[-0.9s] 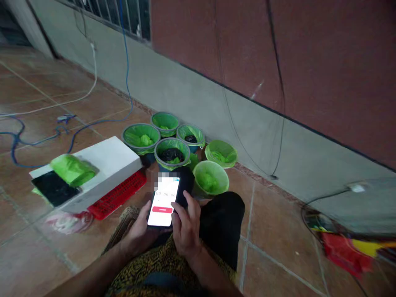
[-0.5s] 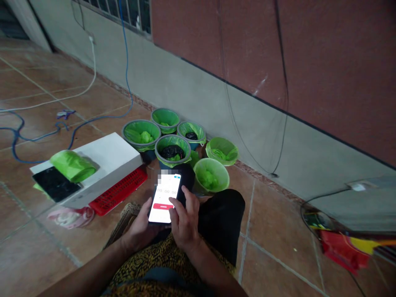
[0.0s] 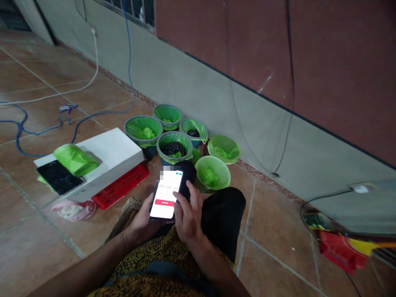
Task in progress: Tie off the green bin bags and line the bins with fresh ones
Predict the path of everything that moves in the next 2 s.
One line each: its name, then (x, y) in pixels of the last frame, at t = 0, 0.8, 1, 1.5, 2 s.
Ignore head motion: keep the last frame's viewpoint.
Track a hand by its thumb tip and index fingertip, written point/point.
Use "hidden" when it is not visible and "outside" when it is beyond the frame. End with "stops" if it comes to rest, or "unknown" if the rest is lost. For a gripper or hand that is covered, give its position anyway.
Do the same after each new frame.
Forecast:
smartphone: (166, 195) (167, 193) (166, 194) (135, 171) (126, 157)
left hand: (156, 196)/(172, 195) (157, 195)/(173, 193) (157, 195)/(173, 193) (127, 175)/(144, 171) (121, 159)/(134, 158)
right hand: (177, 204)/(173, 194) (165, 218)/(163, 206) (169, 217)/(165, 207) (182, 203)/(175, 196) (143, 170)/(138, 170)

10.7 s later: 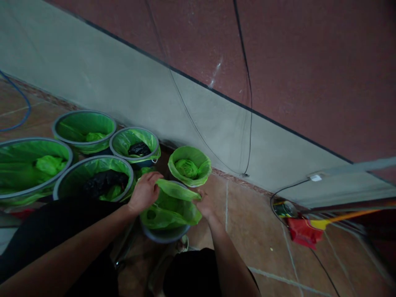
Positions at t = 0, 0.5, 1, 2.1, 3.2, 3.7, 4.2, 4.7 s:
green drawstring bin bag: (170, 206) (166, 208) (166, 211) (165, 213) (162, 213) (163, 215) (162, 213) (171, 206)
left hand: (156, 186)/(162, 178) (148, 208)/(154, 204) unknown
right hand: (193, 201)/(194, 192) (192, 199)/(187, 198) (178, 201)/(177, 198) (176, 197)/(175, 192) (165, 216)/(164, 216) (168, 210)/(165, 205) (160, 214)/(162, 212) (184, 188)/(184, 189)

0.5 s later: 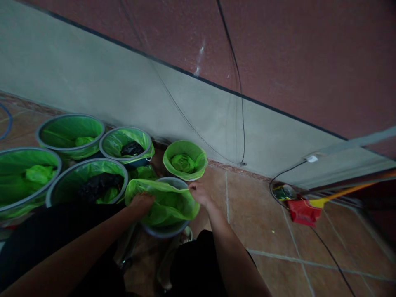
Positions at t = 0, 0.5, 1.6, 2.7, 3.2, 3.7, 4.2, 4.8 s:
green drawstring bin bag: (165, 205) (164, 208) (164, 209) (160, 210) (160, 212) (160, 210) (164, 202) (166, 202)
right hand: (189, 193)/(184, 192) (175, 196)/(174, 193) (173, 192)/(172, 188) (163, 213)/(163, 213) (166, 206)/(162, 202) (158, 211)/(160, 208) (175, 183)/(176, 184) (185, 173)/(187, 170)

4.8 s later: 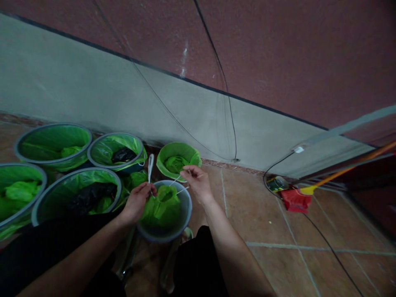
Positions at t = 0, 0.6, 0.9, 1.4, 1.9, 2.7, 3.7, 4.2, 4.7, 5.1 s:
green drawstring bin bag: (162, 207) (161, 211) (159, 215) (160, 216) (156, 214) stops
left hand: (154, 185)/(155, 193) (160, 188)/(161, 194) (165, 193)/(164, 200) (167, 198)/(166, 207) (165, 199)/(164, 203) (161, 198)/(165, 200) (166, 197)/(166, 200) (161, 196)/(161, 200) unknown
right hand: (179, 176)/(181, 172) (170, 190)/(174, 199) (163, 199)/(168, 208) (176, 179)/(180, 174) (163, 215)/(171, 219) (166, 202)/(162, 202) (169, 192)/(175, 199) (169, 191)/(175, 196) (173, 192)/(178, 197) (163, 196)/(167, 200)

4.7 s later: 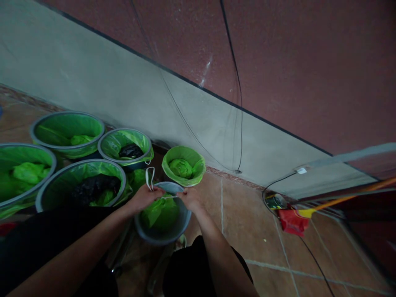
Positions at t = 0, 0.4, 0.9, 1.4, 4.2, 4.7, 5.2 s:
green drawstring bin bag: (161, 212) (162, 213) (162, 214) (160, 214) (152, 141) (161, 150) (165, 156)
small bin with green liner: (184, 166) (184, 166) (184, 166) (184, 166) (184, 162) (188, 169) (190, 174)
right hand: (176, 194)/(181, 200) (169, 197)/(171, 202) (169, 195)/(165, 196) (168, 199)/(168, 202) (196, 163)/(203, 156) unknown

